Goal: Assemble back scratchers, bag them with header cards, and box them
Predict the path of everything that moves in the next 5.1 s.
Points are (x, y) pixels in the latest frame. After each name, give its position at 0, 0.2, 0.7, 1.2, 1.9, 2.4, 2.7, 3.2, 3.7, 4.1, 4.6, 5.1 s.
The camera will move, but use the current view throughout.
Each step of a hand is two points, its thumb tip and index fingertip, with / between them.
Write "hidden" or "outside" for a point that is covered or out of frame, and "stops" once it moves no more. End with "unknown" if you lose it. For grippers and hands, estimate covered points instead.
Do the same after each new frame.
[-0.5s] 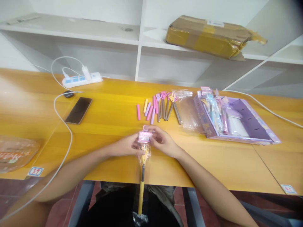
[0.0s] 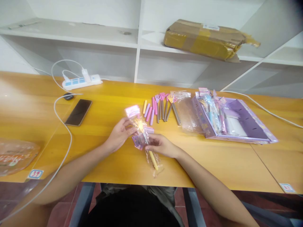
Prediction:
bagged yellow back scratcher: (146, 141) (170, 113) (273, 103) (223, 113) (224, 116) stops
pink handle grip: (138, 113) (138, 113) (138, 113) (138, 113) (138, 111) (133, 123) (130, 124) (137, 130) (137, 130) (137, 132) (138, 134) (137, 137)
telescopic rod with pink claw: (166, 108) (166, 108) (166, 108) (166, 108) (166, 108) (168, 109) (173, 107) (169, 122) (168, 123) (169, 125) (170, 127) (167, 130)
left hand: (136, 128)/(135, 120) (137, 131)/(138, 123) (137, 129)/(140, 126) (137, 130)/(140, 128) (139, 127)/(142, 119) (130, 129)/(136, 122) (128, 128)/(131, 121) (137, 131)/(142, 127) (137, 131)/(142, 127) (138, 134)/(143, 128) (138, 136)/(143, 130) (140, 138)/(144, 133)
right hand: (146, 149)/(142, 144) (167, 120)/(164, 120) (265, 112)/(263, 106) (215, 114)/(217, 112) (167, 116)/(165, 112) (171, 117)/(173, 112) (175, 114)/(175, 112) (172, 116)/(166, 122) (173, 115)/(165, 121) (169, 119)/(163, 124) (169, 122)/(160, 129) (163, 127)/(151, 130)

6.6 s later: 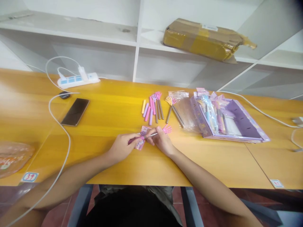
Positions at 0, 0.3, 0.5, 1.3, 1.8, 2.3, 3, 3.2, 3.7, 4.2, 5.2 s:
pink handle grip: (135, 139) (135, 140) (137, 134) (134, 145) (113, 143) (92, 140) (134, 145) (132, 148) (122, 145) (90, 142) (140, 152)
telescopic rod with pink claw: (156, 134) (156, 135) (158, 130) (154, 146) (158, 149) (163, 148) (147, 145) (147, 148) (144, 148) (160, 152) (154, 151)
left hand: (141, 139)/(144, 140) (142, 139)/(144, 140) (143, 135)/(143, 139) (135, 150)/(133, 146) (92, 144)/(87, 146) (94, 143)/(92, 142) (137, 148)/(134, 146) (134, 152)/(132, 150) (121, 144)/(118, 146) (93, 142)/(88, 146) (146, 154)/(142, 151)
right hand: (158, 126)/(147, 137) (156, 129)/(146, 139) (159, 126)/(144, 131) (158, 143)/(159, 145) (211, 150)/(219, 159) (219, 151)/(223, 155) (152, 144)/(154, 145) (153, 145)/(153, 148) (163, 147)/(162, 150) (217, 154)/(222, 162) (163, 144)/(161, 148)

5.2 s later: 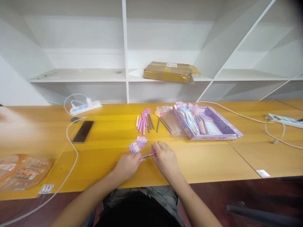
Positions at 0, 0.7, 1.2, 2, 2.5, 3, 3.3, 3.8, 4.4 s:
pink handle grip: (138, 158) (131, 159) (88, 153) (96, 154) (99, 154) (133, 144) (128, 138) (125, 135) (133, 139)
telescopic rod with pink claw: (149, 155) (142, 159) (146, 151) (156, 152) (157, 150) (145, 143) (139, 131) (135, 126) (140, 128)
clear plastic bag: hidden hidden hidden hidden hidden hidden (168, 116) (171, 119) (136, 129)
left hand: (143, 159)/(140, 158) (135, 161)/(130, 162) (93, 151)/(89, 154) (98, 156)/(95, 157) (101, 156)/(100, 156) (138, 145)/(134, 146) (129, 138)/(131, 136) (127, 136)/(127, 132) (139, 147)/(140, 147)
right hand: (154, 147)/(153, 151) (147, 157)/(150, 161) (194, 145)/(200, 152) (204, 148)/(208, 153) (204, 142)/(207, 146) (150, 143)/(149, 142) (162, 124)/(160, 124) (173, 123)/(177, 119) (142, 138)/(144, 139)

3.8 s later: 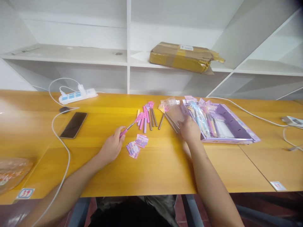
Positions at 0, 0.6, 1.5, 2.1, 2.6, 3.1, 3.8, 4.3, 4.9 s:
pink handle grip: (122, 133) (131, 139) (160, 141) hidden hidden hidden (135, 140) (135, 139) (133, 142)
telescopic rod with pink claw: (134, 123) (140, 127) (159, 122) (140, 139) (139, 139) (137, 141) (118, 129) (117, 129) (113, 130)
clear plastic bag: (176, 117) (135, 130) (91, 119) (99, 120) (101, 120) (108, 120) (99, 119) (102, 123) (111, 128)
left hand: (123, 135)/(125, 129) (138, 151)/(139, 150) (118, 129)/(118, 131) (116, 128)/(117, 131) (122, 131)/(123, 133) (128, 137)/(130, 137) (117, 126)/(117, 130) (121, 130)/(122, 134) (130, 138)/(129, 144)
right hand: (179, 121)/(184, 117) (142, 141)/(145, 141) (159, 128)/(152, 126) (144, 143)/(141, 146) (143, 143)/(139, 139) (140, 149)/(139, 130) (140, 150)/(140, 151) (142, 145)/(141, 148) (140, 147)/(140, 147)

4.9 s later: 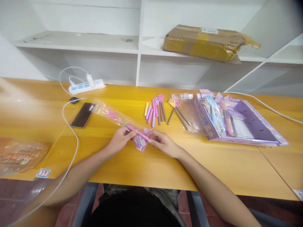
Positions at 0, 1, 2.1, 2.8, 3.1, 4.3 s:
pink handle grip: (141, 134) (134, 130) (141, 135) (144, 137) (143, 137) (141, 188)
telescopic rod with pink claw: (121, 121) (122, 115) (130, 117) (135, 120) (136, 119) (142, 162)
clear plastic bag: (119, 119) (126, 121) (130, 119) (134, 120) (135, 119) (142, 169)
left hand: (138, 130)/(136, 136) (135, 128)/(135, 128) (145, 145)/(143, 136) (147, 153)/(148, 140) (148, 148)/(147, 143) (141, 137)/(141, 128)
right hand: (148, 140)/(147, 140) (146, 156)/(144, 136) (146, 147)/(147, 138) (145, 149)/(154, 148) (146, 147)/(151, 151) (142, 166)/(146, 169)

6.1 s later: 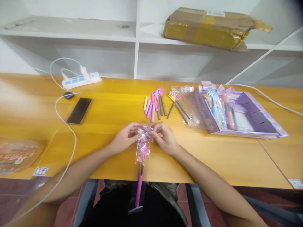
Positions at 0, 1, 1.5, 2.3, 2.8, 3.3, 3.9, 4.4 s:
pink handle grip: (139, 190) (138, 195) (137, 196) (136, 196) (138, 196) stops
telescopic rod with pink claw: (143, 163) (141, 166) (140, 168) (138, 169) (141, 168) (142, 169) stops
clear plastic bag: (141, 172) (140, 175) (139, 175) (137, 176) (140, 176) stops
pink and purple header card: (146, 131) (143, 132) (142, 136) (140, 140) (143, 139) (143, 141) (144, 140) (146, 142)
left hand: (143, 135)/(144, 127) (141, 133)/(142, 129) (138, 128)/(137, 132) (139, 129)/(136, 132) (145, 143)/(144, 135) (146, 148)/(146, 138) (145, 144)/(145, 139) (146, 151)/(149, 140)
right hand: (151, 133)/(155, 132) (150, 132)/(146, 130) (149, 137)/(143, 131) (147, 144)/(138, 136) (150, 133)/(147, 129) (147, 142)/(144, 142) (145, 144)/(147, 137) (149, 145)/(145, 137)

